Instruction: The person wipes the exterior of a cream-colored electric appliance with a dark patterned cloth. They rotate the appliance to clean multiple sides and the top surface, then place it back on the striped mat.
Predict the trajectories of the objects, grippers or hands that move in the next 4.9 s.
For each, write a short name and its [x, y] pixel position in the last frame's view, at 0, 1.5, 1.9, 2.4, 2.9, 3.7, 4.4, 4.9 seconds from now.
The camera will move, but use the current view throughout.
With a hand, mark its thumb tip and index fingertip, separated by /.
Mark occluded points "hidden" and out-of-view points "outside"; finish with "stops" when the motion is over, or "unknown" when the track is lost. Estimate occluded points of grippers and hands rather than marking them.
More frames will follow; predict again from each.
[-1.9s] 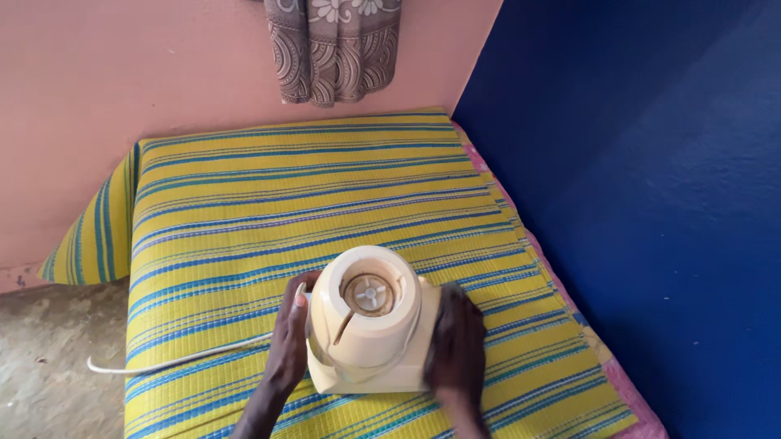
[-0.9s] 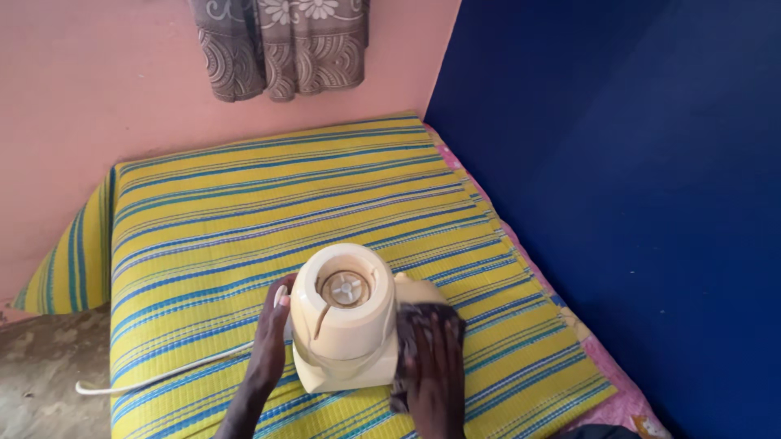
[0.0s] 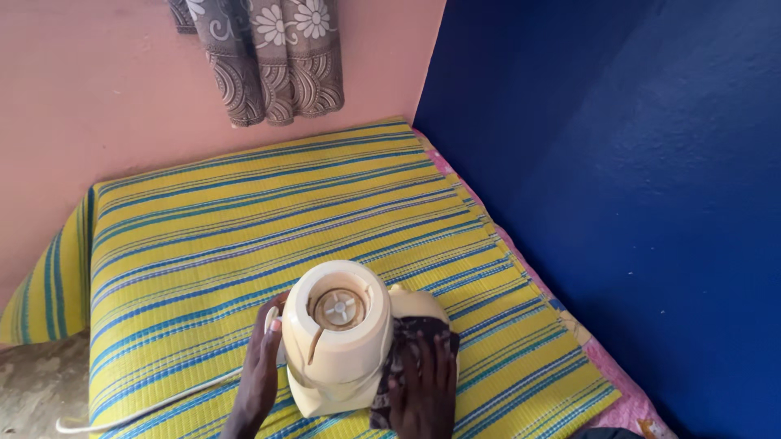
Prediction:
dark patterned cloth: [415, 360] [421, 356] [394, 311] [400, 316] [376, 261] [414, 353] [408, 281] [434, 368]
right hand: [392, 374]/[406, 341] [442, 344]/[435, 325] [414, 300]/[394, 290] [410, 273]/[379, 267] [379, 231]/[370, 223] [413, 370]/[430, 335] [416, 290]/[416, 273] [413, 386]/[419, 350]

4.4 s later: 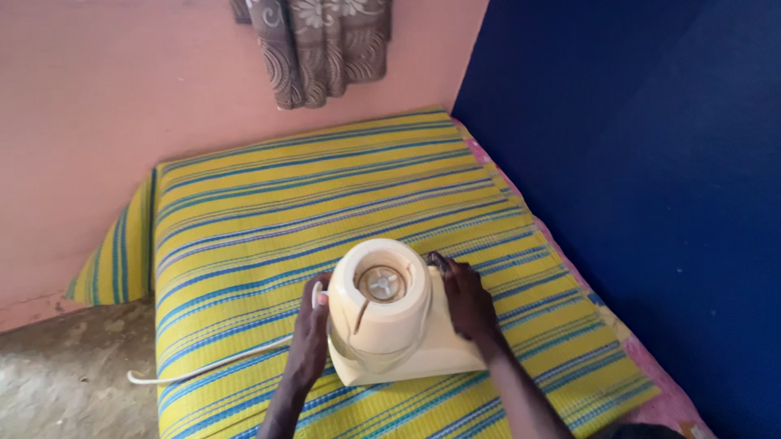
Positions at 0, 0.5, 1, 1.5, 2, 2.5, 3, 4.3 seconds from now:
dark patterned cloth: [442, 271] [468, 355] [451, 306] [444, 358] [439, 316] [436, 345] [436, 302] [447, 347]
right hand: [450, 279]/[451, 264] [446, 371]/[453, 336] [453, 278]/[457, 262] [433, 365]/[435, 336] [424, 300]/[441, 260] [428, 348]/[453, 297] [428, 294]/[422, 268] [431, 368]/[436, 331]

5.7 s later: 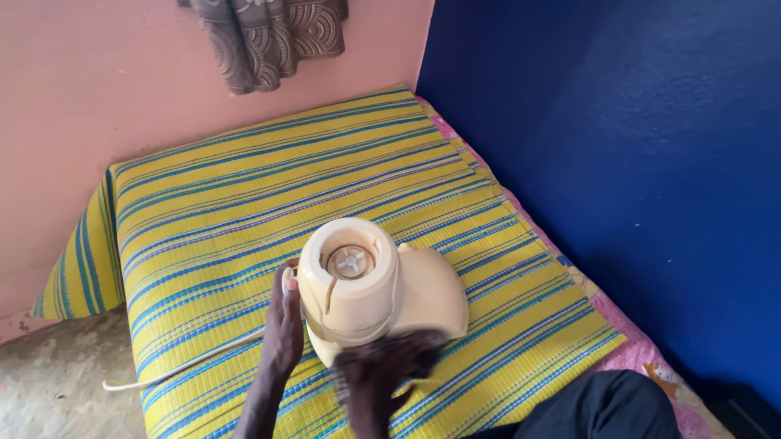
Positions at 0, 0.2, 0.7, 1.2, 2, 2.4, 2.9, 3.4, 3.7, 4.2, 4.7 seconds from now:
dark patterned cloth: [388, 360] [441, 344] [424, 278] [427, 302] [442, 338] [375, 369] [321, 348] [447, 346] [422, 345] [387, 359] [425, 365]
left hand: [288, 279]/[303, 262] [286, 279]/[301, 262] [288, 278]/[302, 262] [289, 283]/[302, 266] [290, 299]/[288, 278] [291, 297]/[288, 276] [289, 305]/[288, 283] [287, 306]/[289, 282] stops
right hand: [358, 359]/[406, 346] [422, 330]/[465, 321] [421, 251]/[421, 238] [411, 316]/[407, 294] [419, 353]/[450, 323] [341, 400]/[365, 360] [320, 400]/[306, 353] [468, 375]/[443, 356] [431, 384]/[402, 365] [400, 381]/[379, 369] [435, 411]/[404, 367]

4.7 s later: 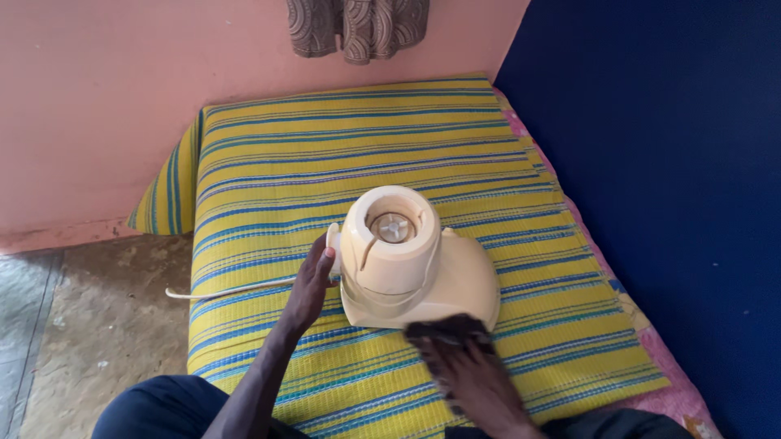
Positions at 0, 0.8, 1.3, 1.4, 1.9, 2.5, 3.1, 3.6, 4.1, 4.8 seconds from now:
dark patterned cloth: [449, 341] [470, 355] [480, 345] [492, 324] [462, 252] [464, 314] [501, 262] [474, 344] [412, 266] [395, 223]
cream-colored blender base: [404, 263] [410, 265] [407, 263] [409, 263] [406, 253] [409, 258] [429, 272] stops
left hand: [329, 248]/[336, 230] [333, 248]/[337, 228] [331, 248]/[334, 228] [331, 249]/[335, 229] [334, 246]/[338, 226] [331, 248]/[334, 229] [330, 259]/[332, 242] [403, 338]/[402, 314] [407, 279]/[409, 264] [414, 223]/[401, 181]
right hand: [450, 387]/[429, 338] [448, 371]/[460, 330] [454, 347]/[490, 323] [473, 325]/[499, 301] [460, 230]/[457, 231] [442, 323]/[456, 294] [490, 266]/[490, 248] [509, 340]/[479, 330] [542, 335]/[487, 321] [500, 326]/[453, 328]

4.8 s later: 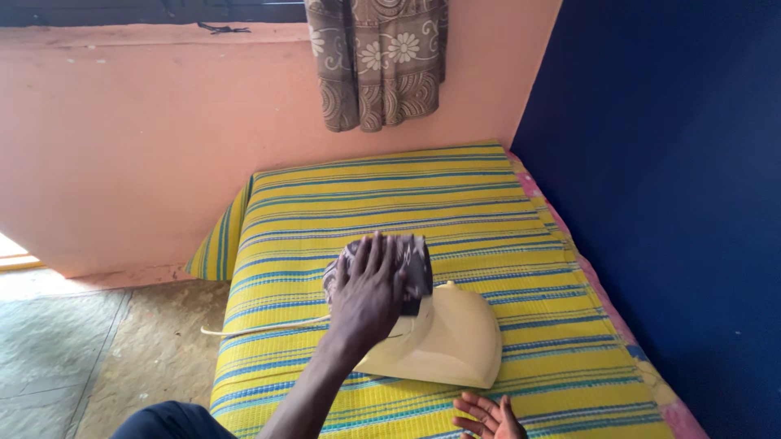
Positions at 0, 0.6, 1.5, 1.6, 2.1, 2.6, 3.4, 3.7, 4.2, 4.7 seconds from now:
dark patterned cloth: [384, 272] [366, 268] [374, 274] stops
left hand: [401, 272]/[390, 235] [358, 263]/[352, 245] [405, 258]/[393, 240] stops
right hand: [507, 386]/[460, 387] [474, 389]/[445, 399] [464, 386]/[474, 389] [464, 369]/[473, 374] [466, 337]/[466, 327] [472, 333]/[472, 332] [473, 337]/[490, 323] [489, 348]/[493, 344] [506, 354]/[498, 357] [502, 358]/[499, 360]

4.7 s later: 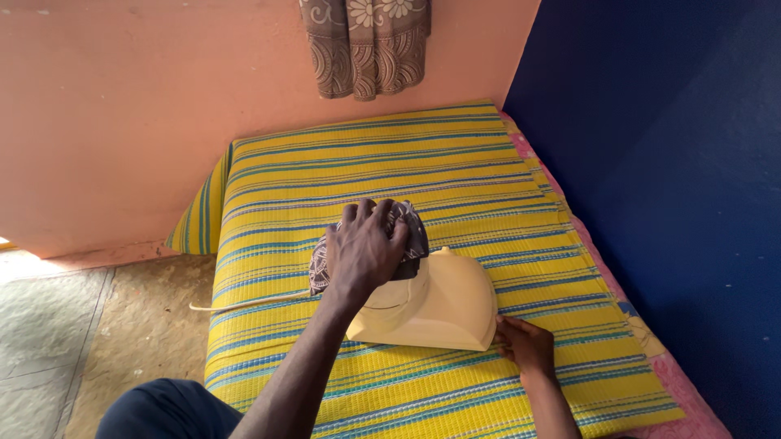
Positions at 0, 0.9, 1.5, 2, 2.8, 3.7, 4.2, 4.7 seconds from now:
dark patterned cloth: [373, 244] [373, 245] [374, 241] [355, 276] [356, 317] [360, 267] [403, 324] [454, 287]
cream-colored blender base: [409, 295] [408, 294] [415, 292] [403, 282] [401, 279] [411, 280] [398, 281] [397, 280]
left hand: [404, 224]/[387, 202] [402, 223]/[386, 202] [405, 222]/[388, 200] [351, 267]/[333, 234] [387, 323]/[357, 305] [411, 290]/[385, 261] [416, 352]/[435, 317] [487, 303]/[473, 275]
right hand: [500, 318]/[497, 320] [511, 321]/[507, 322] [144, 336]/[73, 254] [445, 250]/[467, 224] [457, 291]/[475, 267] [460, 292]/[478, 268] [460, 296]/[476, 269] [501, 330]/[517, 304]

